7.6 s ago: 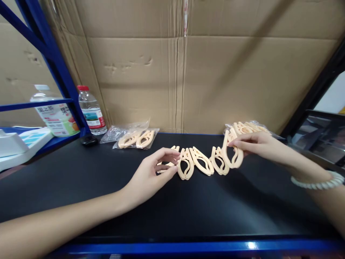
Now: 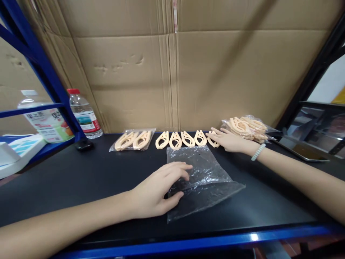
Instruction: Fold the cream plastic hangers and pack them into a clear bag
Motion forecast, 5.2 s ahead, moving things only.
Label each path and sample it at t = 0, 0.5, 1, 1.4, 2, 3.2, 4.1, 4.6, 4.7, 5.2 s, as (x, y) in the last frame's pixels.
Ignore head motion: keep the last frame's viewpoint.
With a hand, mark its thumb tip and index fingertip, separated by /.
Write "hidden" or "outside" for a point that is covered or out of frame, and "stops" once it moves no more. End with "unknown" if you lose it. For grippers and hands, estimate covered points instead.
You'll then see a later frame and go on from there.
cream folding hanger: (212, 140) (227, 146) (220, 155) (210, 192) (207, 175) (197, 166) (201, 157) stops
left hand: (180, 193)/(191, 183) (179, 196)/(196, 196) (181, 197)/(197, 193) (181, 196)/(200, 187) (182, 198)/(202, 179) (182, 199)/(202, 181) stops
right hand: (226, 141)/(205, 136) (228, 147)/(227, 150) (219, 159)/(218, 152) (227, 191)/(216, 195) (221, 196)/(201, 180) (206, 197)/(200, 189) (208, 173)/(201, 169) (204, 174)/(200, 170) (204, 175)/(200, 172) (206, 137)/(192, 135)

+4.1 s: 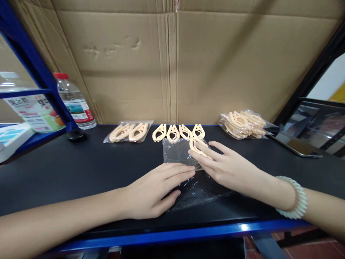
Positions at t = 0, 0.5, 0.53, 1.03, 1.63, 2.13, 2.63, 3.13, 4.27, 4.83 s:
cream folding hanger: (198, 132) (198, 132) (198, 132) (198, 132) (214, 133) (207, 191) (179, 162) (174, 154) (173, 151) (173, 151)
cream folding hanger: (185, 132) (185, 132) (185, 132) (185, 132) (185, 132) (185, 132) (185, 132) (185, 132) (189, 133) (213, 130)
right hand: (206, 166)/(198, 162) (202, 167)/(197, 163) (202, 168)/(197, 164) (204, 130)/(190, 128) (222, 130)/(216, 132) (248, 208)/(220, 206) (195, 194)/(181, 186) (188, 205)/(176, 178) (197, 131)/(189, 130) (223, 122)/(224, 117)

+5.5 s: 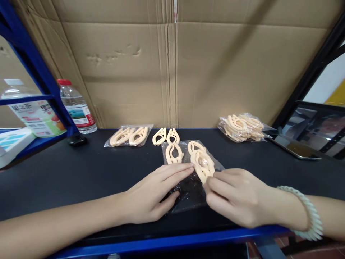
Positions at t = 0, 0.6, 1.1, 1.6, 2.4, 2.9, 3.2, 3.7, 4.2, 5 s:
cream folding hanger: (203, 165) (193, 154) (190, 156) stops
cream folding hanger: (173, 136) (173, 136) (172, 137) (188, 135) (196, 133) (226, 188) (194, 180) (172, 157) stops
cream folding hanger: (160, 137) (160, 137) (160, 137) (160, 137) (160, 137) (160, 137) (160, 137) (160, 137) (160, 137) (168, 136)
right hand: (210, 193)/(216, 201) (201, 175)/(206, 179) (180, 134)/(167, 134) (196, 134)/(193, 133) (206, 133)/(202, 131) (240, 161)/(237, 160) (218, 208)/(212, 212) (181, 182)/(180, 181) (179, 124)/(168, 127) (179, 135)/(175, 136)

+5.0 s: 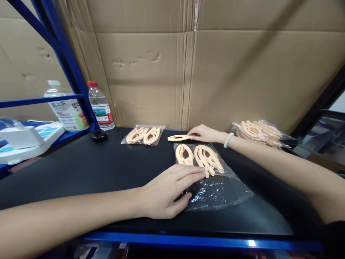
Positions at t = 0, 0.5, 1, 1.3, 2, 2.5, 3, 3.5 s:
cream folding hanger: (185, 157) (185, 157) (185, 157) (185, 157) (185, 157) (185, 157) (188, 163) (188, 163)
cream folding hanger: (181, 137) (226, 142) (216, 158) (211, 166) (205, 159) (205, 159) (205, 163) (206, 163)
clear plastic bag: (209, 178) (211, 177) (210, 176) (207, 175) (209, 176) (207, 173) (203, 166) (203, 166)
left hand: (188, 194)/(212, 177) (190, 192)/(213, 176) (188, 191)/(211, 172) (189, 191)/(211, 169) (175, 184)/(192, 175) (181, 183)/(189, 186) (178, 177)/(176, 183) (178, 170)/(179, 177)
right hand: (192, 136)/(188, 137) (245, 137)/(244, 133) unknown

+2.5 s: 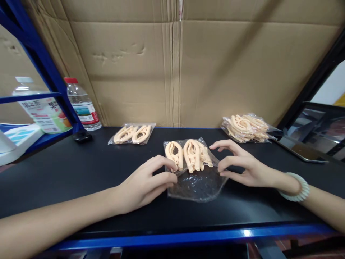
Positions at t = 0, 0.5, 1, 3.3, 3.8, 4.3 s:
cream folding hanger: (174, 155) (173, 160) (175, 159) (182, 204) (234, 153) hidden
cream folding hanger: (175, 157) (174, 162) (175, 161) (185, 207) (237, 154) hidden
cream folding hanger: (192, 155) (192, 160) (194, 160) (211, 204) (257, 147) hidden
clear plastic bag: (194, 170) (190, 163) (191, 163) (211, 208) (269, 145) (253, 109)
left hand: (168, 182)/(176, 185) (164, 177)/(161, 183) (166, 168)/(167, 176) unknown
right hand: (222, 173)/(219, 172) (221, 164)/(226, 168) (215, 164)/(213, 167) (269, 227)/(264, 235) (276, 113)/(271, 120) (257, 98)/(259, 101)

